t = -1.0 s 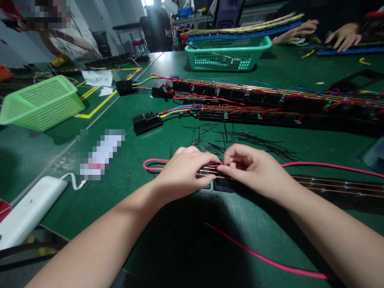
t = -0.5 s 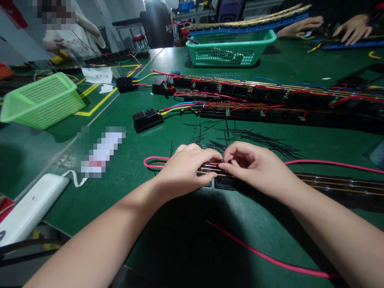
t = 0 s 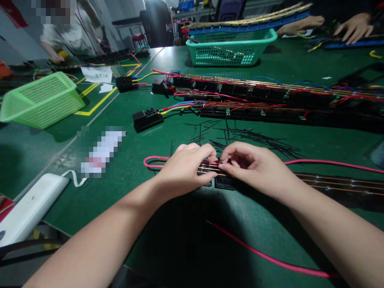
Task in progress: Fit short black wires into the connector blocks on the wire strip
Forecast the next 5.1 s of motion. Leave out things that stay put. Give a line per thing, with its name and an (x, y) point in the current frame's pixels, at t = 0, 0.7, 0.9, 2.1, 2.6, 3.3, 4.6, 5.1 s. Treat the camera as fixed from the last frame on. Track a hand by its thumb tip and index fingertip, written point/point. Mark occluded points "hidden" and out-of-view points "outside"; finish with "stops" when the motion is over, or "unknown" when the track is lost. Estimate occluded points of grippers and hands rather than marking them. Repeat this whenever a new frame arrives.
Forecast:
right hand: (221, 164)/(223, 163) (221, 164)/(221, 165) (221, 164)/(218, 163) (223, 163)/(223, 168) (222, 162)/(222, 165) (226, 158)/(224, 161) stops

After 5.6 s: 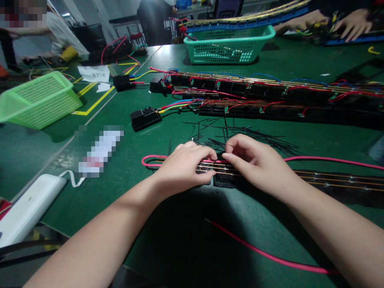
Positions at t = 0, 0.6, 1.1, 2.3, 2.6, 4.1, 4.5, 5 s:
black connector strip with copper wires and red cable: (308, 180) (315, 183) (311, 184) (314, 187) (306, 187) stops
left hand: (212, 171)/(214, 162) (213, 160)/(215, 160) (212, 155)/(213, 155) (212, 156)/(214, 156) (212, 156)/(213, 156) (215, 156)/(216, 158) stops
right hand: (224, 155)/(229, 157) (223, 158)/(224, 157) (228, 161)/(223, 163) (216, 174)/(222, 167) stops

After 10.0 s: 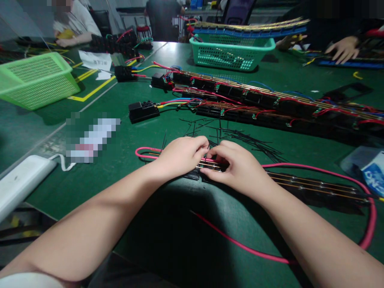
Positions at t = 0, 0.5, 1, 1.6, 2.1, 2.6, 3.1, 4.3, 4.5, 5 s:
short black wire: (209, 148) (209, 148) (208, 149) hidden hidden hidden hidden (183, 142) stops
left hand: (204, 149)/(206, 152) (204, 149)/(207, 152) (203, 151)/(204, 156) (204, 151)/(203, 157) (206, 153)/(203, 159) (206, 151)/(203, 157) (207, 143)/(204, 145) (204, 164)/(205, 160) (202, 162)/(203, 159) unknown
right hand: (203, 169)/(206, 159) (203, 169)/(206, 159) (203, 169)/(207, 160) (203, 169)/(210, 163) (203, 169)/(210, 163) (203, 169)/(210, 163) (204, 168)/(212, 163) (211, 169)/(210, 163) (209, 166)/(208, 162) (211, 165)/(206, 161)

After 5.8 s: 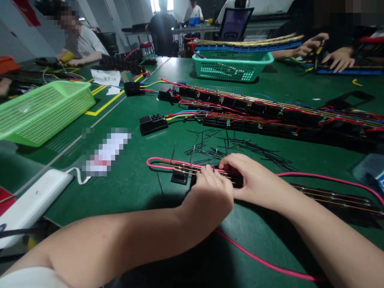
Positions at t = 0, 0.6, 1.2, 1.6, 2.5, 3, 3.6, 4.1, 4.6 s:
black connector strip with copper wires and red cable: (301, 195) (304, 194) (271, 191) (265, 191) stops
left hand: (218, 183)/(216, 170) (219, 187)/(220, 173) (225, 189)/(221, 172) (224, 185)/(221, 171) stops
right hand: (221, 183)/(222, 174) (223, 182)/(226, 175) (243, 153)/(241, 152) (238, 158)/(236, 157) (241, 158)/(230, 158) (240, 157)/(230, 158) (240, 158)/(230, 159) (241, 159)/(234, 158) (242, 156)/(237, 154)

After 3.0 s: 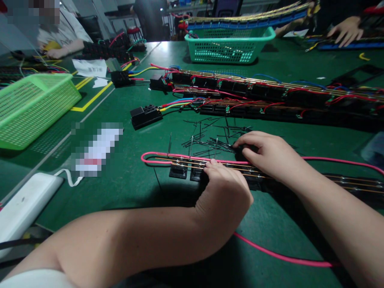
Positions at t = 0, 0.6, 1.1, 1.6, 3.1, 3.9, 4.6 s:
left hand: (230, 178)/(224, 165) (229, 177)/(223, 164) (229, 178)/(223, 165) (229, 178)/(223, 164) (229, 181)/(235, 166) (227, 183)/(238, 167) (240, 181)/(236, 164)
right hand: (243, 146)/(232, 148) (243, 147)/(232, 149) (244, 148)/(236, 147) (245, 145)/(239, 143) (244, 143)/(233, 142) (245, 140)/(237, 137) (241, 142)/(237, 143)

